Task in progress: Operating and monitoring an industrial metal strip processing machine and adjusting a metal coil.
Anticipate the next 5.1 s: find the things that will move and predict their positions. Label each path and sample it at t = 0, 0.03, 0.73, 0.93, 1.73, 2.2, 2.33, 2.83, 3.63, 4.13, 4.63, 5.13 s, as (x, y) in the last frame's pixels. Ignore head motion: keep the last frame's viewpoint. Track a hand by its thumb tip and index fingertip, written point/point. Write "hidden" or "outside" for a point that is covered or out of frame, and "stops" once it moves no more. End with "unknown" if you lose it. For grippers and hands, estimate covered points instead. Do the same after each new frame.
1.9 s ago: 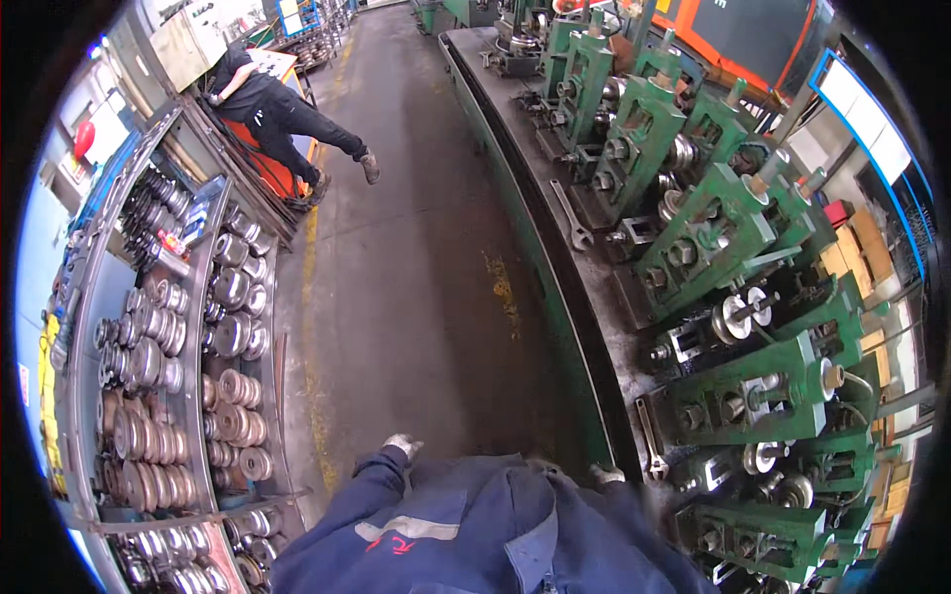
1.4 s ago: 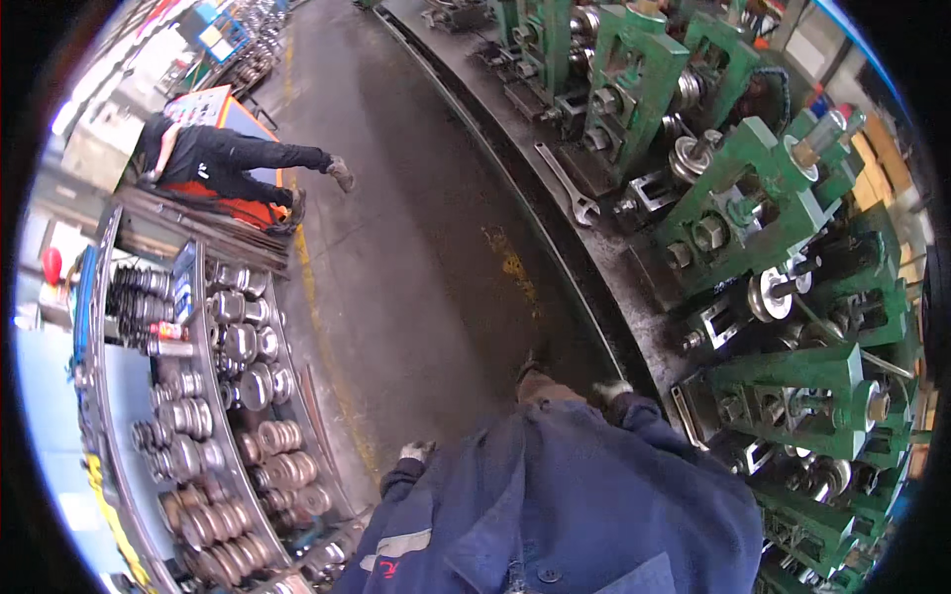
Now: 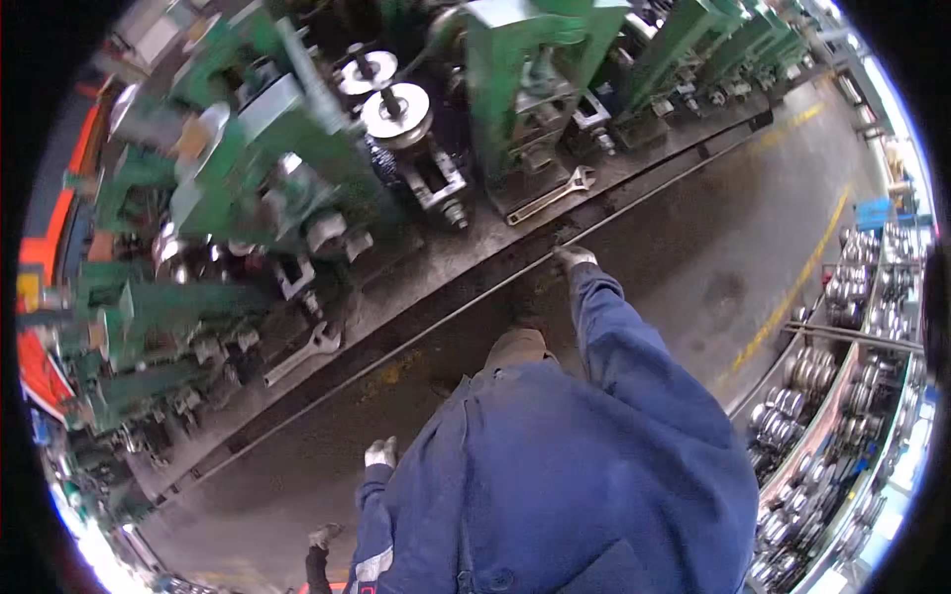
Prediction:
adjustable wrench: (553, 196) (553, 196) (553, 196) (569, 197) (576, 204) (581, 199) (579, 199) (629, 200) (759, 212) (792, 216) (834, 187) (835, 180)
left hand: (389, 435)/(390, 444) (390, 434)/(392, 444) (433, 396)/(427, 403) (427, 384)/(425, 397) (442, 386)/(432, 399) (460, 417)/(454, 421) (461, 415)/(454, 427) (467, 361)/(463, 368) (782, 216)/(774, 220) (797, 221)/(782, 221) (836, 189)/(824, 193) (840, 187)/(829, 189)
right hand: (560, 248)/(562, 250) (569, 241)/(569, 246) (546, 211)/(554, 221) (553, 200)/(562, 214) (561, 202)/(563, 209) (561, 200)/(552, 208) (561, 201)/(552, 208) (588, 207)/(584, 214) (699, 263)/(695, 244) (805, 271)/(799, 268) (831, 260)/(826, 259) (842, 187)/(836, 179)

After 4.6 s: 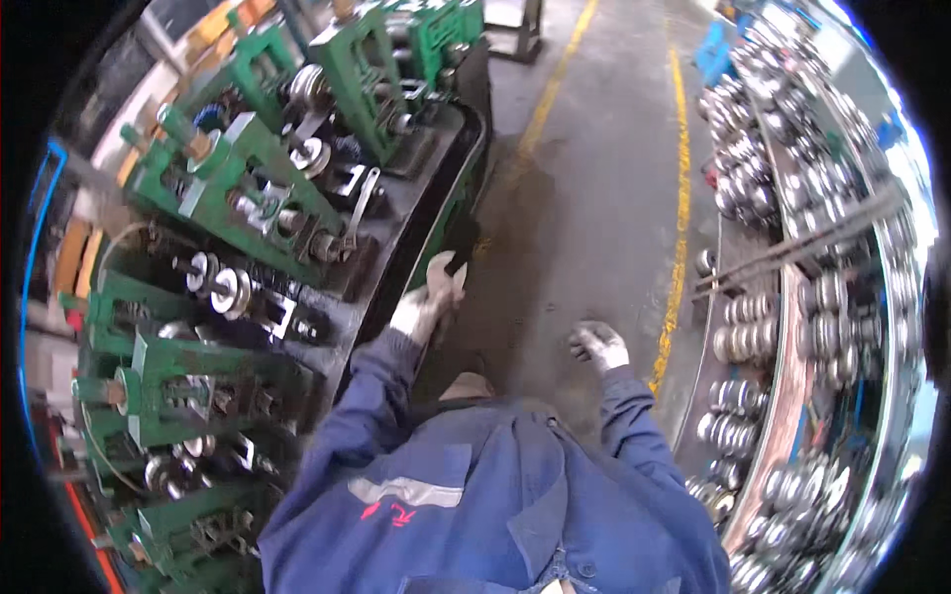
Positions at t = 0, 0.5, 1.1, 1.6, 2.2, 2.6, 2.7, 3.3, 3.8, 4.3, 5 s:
adjustable wrench: (440, 290) (457, 248) (470, 356) (448, 391) (469, 364) (529, 240) (553, 205) (630, 94) (628, 37) (603, 32) (606, 16)
left hand: (448, 288)/(452, 299) (473, 247)/(470, 261) (483, 356)/(493, 362) (462, 409)/(474, 407) (478, 365)/(488, 379) (548, 235)/(537, 247) (571, 204)/(560, 214) (641, 94)/(636, 105) (635, 34)/(631, 43) (610, 31)/(608, 38) (611, 15)/(606, 19)
right hand: (580, 332)/(577, 329) (493, 219)/(478, 216) (461, 331)/(449, 338) (435, 375)/(429, 380) (460, 340)/(454, 342) (544, 216)/(528, 219) (567, 186)/(552, 190) (643, 88)/(635, 92) (665, 58)/(660, 59) outside outside

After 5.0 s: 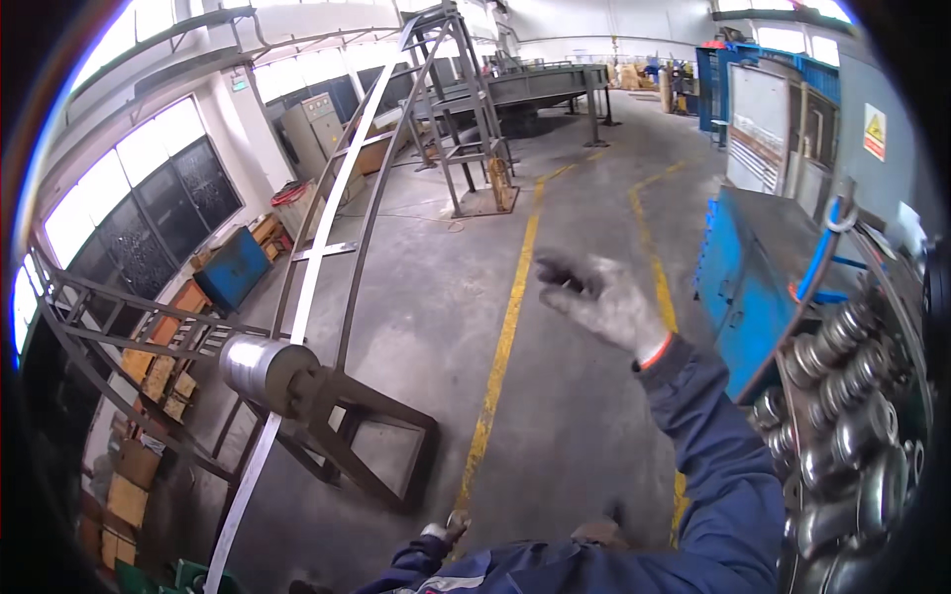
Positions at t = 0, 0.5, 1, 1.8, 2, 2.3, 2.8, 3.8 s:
adjustable wrench: (455, 527) (509, 396) (534, 290) (551, 205) (548, 199) (535, 171) (525, 144) (489, 104)
left hand: (466, 523)/(456, 539) (520, 389)/(508, 406) (549, 283)/(541, 295) (555, 201)/(550, 206) (551, 196)/(547, 201) (538, 172)/(535, 174) (529, 143)/(526, 146) (490, 104)/(484, 104)
right hand: (553, 290)/(549, 251) (596, 111)/(591, 105) (598, 128)/(595, 129) (582, 130)/(580, 133) (573, 127)/(571, 130) (567, 124)/(565, 126) (549, 118)/(548, 121) (521, 118)/(521, 121)

